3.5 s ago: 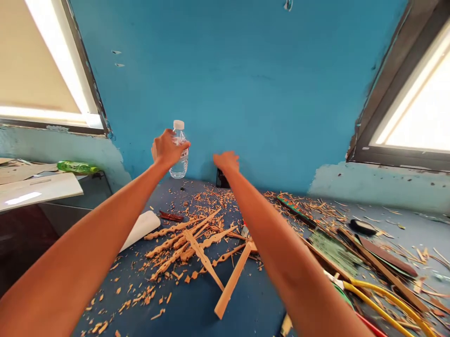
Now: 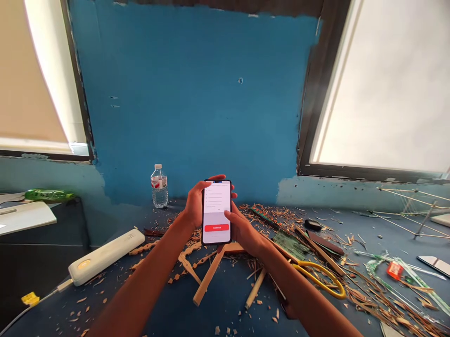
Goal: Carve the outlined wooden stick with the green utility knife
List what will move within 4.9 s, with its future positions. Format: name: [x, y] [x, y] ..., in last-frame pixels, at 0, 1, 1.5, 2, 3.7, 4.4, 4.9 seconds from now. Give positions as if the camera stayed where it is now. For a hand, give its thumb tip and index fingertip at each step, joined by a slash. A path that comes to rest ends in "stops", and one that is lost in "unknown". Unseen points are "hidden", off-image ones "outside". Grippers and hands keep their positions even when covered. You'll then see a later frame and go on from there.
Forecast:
black smartphone: [217, 212] [221, 216] [222, 216] [218, 217] [208, 186] [210, 189] [211, 191]
left hand: [214, 175]/[225, 177] [220, 182]/[231, 182] [223, 183]/[233, 183] [218, 177]/[229, 180] [176, 154]/[182, 157] [159, 157]/[171, 164] [162, 158]/[174, 165]
right hand: [223, 210]/[218, 194] [227, 201]/[216, 204] [227, 201]/[215, 205] [224, 206]/[212, 210] [201, 192]/[207, 189] unknown

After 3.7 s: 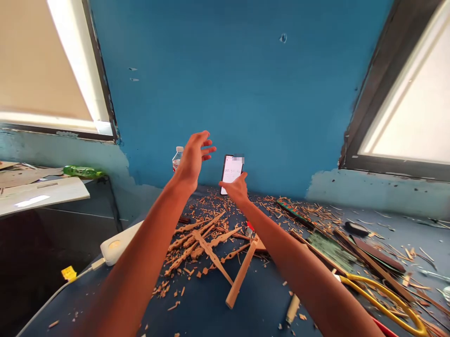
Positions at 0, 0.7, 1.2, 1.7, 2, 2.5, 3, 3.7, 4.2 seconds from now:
wooden stick with black outline: [241, 274] [241, 274] [241, 274] [241, 274] [241, 274] [250, 262] outside [261, 336] [262, 317]
green utility knife: hidden hidden hidden [313, 264] [313, 264] [325, 272] [337, 277] [325, 324] [326, 326]
left hand: [207, 132]/[211, 137] [187, 134]/[200, 143] [191, 135]/[204, 145] [209, 133]/[219, 149] [259, 220]/[254, 216] [275, 255]/[263, 254] [255, 286]/[270, 299] outside/[270, 293] [293, 324]/[266, 292]

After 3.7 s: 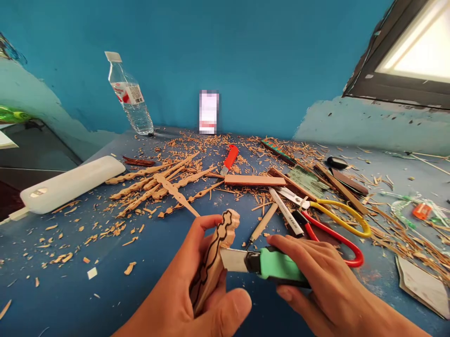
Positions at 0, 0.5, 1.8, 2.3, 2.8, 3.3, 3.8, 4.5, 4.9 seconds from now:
wooden stick with black outline: [214, 259] [218, 244] hidden hidden [215, 246] [226, 272] [234, 277] [226, 272] [228, 274]
green utility knife: [276, 266] [276, 281] [294, 264] [293, 256] [291, 250] hidden hidden hidden hidden
left hand: [248, 282]/[228, 225] [242, 254]/[224, 224] unknown
right hand: [281, 280]/[268, 244] [271, 282]/[265, 247] [280, 270]/[268, 230] unknown

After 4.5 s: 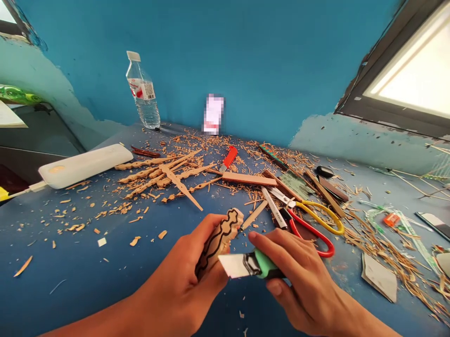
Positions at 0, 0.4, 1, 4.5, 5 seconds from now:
wooden stick with black outline: [219, 243] [221, 245] hidden [180, 214] [177, 213]
green utility knife: [263, 265] [254, 265] [243, 241] hidden hidden
left hand: [251, 262]/[238, 240] [259, 278]/[244, 249] unknown
right hand: [271, 283]/[250, 241] [259, 283]/[242, 242] [246, 257]/[238, 227] unknown

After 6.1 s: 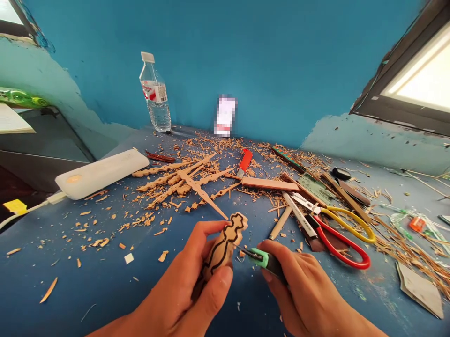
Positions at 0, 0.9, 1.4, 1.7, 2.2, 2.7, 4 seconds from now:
wooden stick with black outline: [222, 249] [229, 268] [221, 238] [222, 242] [211, 229] [214, 232] [221, 251]
green utility knife: [266, 261] [284, 240] [292, 230] [285, 224] [280, 230] [283, 230] [263, 276]
left hand: [226, 253]/[231, 233] [248, 262]/[234, 211] [244, 225]/[238, 214] [230, 238]/[234, 243] [219, 224]/[227, 245] [227, 229]/[228, 249] [261, 278]/[241, 246]

